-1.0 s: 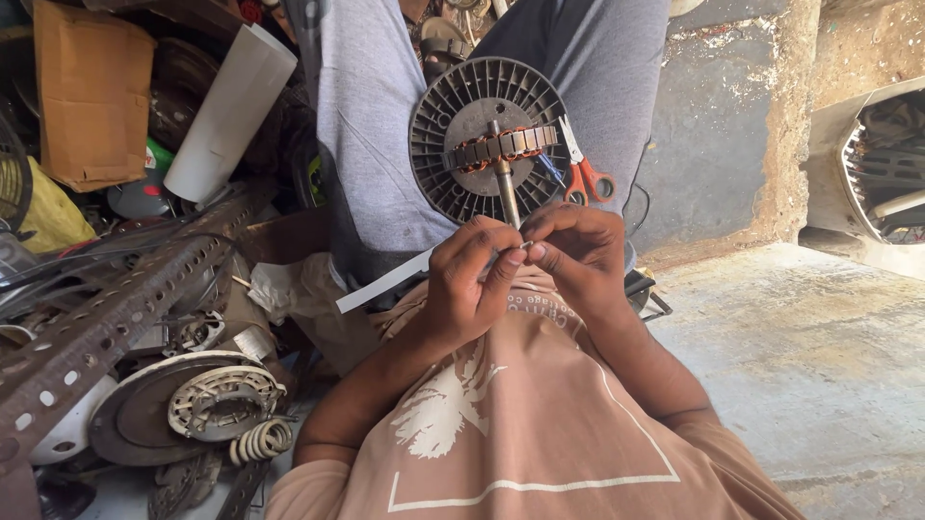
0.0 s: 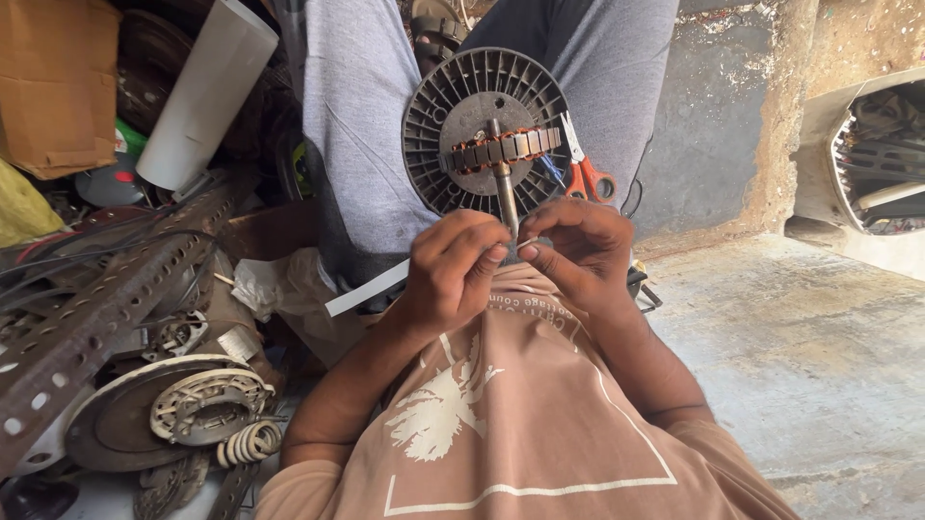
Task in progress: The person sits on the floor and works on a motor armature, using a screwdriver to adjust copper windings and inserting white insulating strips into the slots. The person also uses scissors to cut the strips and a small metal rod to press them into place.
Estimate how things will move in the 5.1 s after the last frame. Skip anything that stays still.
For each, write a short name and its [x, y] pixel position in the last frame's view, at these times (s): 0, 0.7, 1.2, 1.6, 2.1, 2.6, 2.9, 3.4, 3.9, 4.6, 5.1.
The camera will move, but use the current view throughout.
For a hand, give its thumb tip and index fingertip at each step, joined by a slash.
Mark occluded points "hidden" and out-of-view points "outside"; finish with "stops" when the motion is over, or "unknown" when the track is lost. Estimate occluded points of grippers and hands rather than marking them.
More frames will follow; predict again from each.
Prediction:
motor armature with copper windings and steel shaft: [503, 150] [489, 143] [493, 149] [493, 151] [495, 151] [494, 152] [493, 152] [479, 133] [481, 131] [489, 133] [489, 138]
small folded white insulating strip: [519, 247] [528, 171] [507, 168] [502, 167] [494, 166] [492, 167] [494, 170] [496, 171] [494, 158] hidden hidden
left hand: [507, 241]/[500, 229] [493, 172]/[475, 130] [490, 183]/[492, 179] [495, 189]/[496, 183] [495, 188]/[497, 180] [493, 185]/[496, 178] [489, 182]/[494, 178] [478, 170]/[457, 121] [486, 170]/[438, 79] [500, 178]/[440, 104] [483, 174]/[453, 114]
right hand: [526, 249]/[534, 232] [526, 173]/[542, 175] [514, 165]/[516, 166] [509, 167]/[510, 165] [500, 165]/[500, 159] [495, 165]/[498, 162] [502, 169]/[497, 162] [503, 171]/[501, 162] [509, 169]/[524, 160] [514, 167]/[543, 172] [509, 157]/[544, 170]

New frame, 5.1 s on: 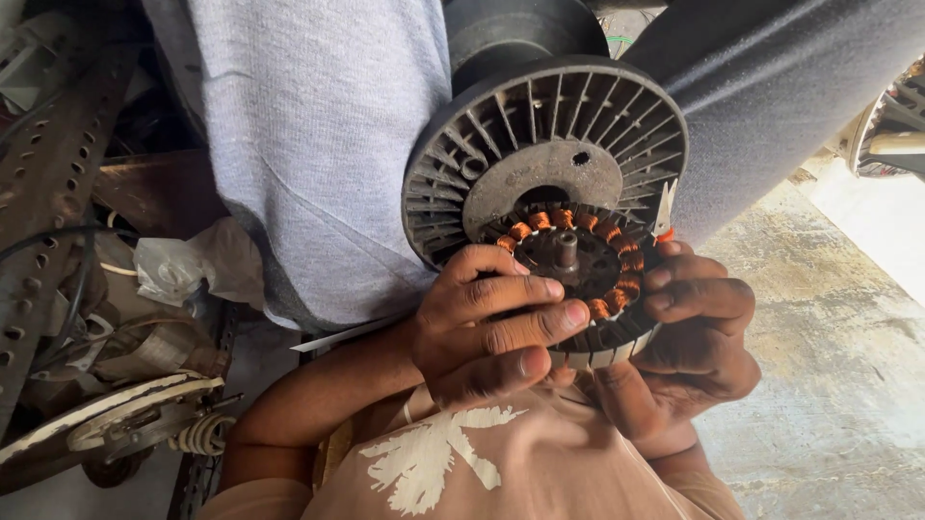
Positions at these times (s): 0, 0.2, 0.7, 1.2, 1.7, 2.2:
motor armature with copper windings and steel shaft: [568, 280] [566, 278] [579, 288] [622, 347] [633, 337] [599, 259]
left hand: [552, 374]/[544, 353] [548, 370]/[544, 355] [577, 366]/[590, 371] [597, 368]/[641, 373] [591, 371]/[642, 384] [643, 340]/[619, 273]
right hand: [599, 355]/[637, 362] [591, 351]/[642, 359] [627, 348]/[660, 351] [665, 395]/[690, 354] [655, 357]/[654, 345] [641, 260]/[668, 216]

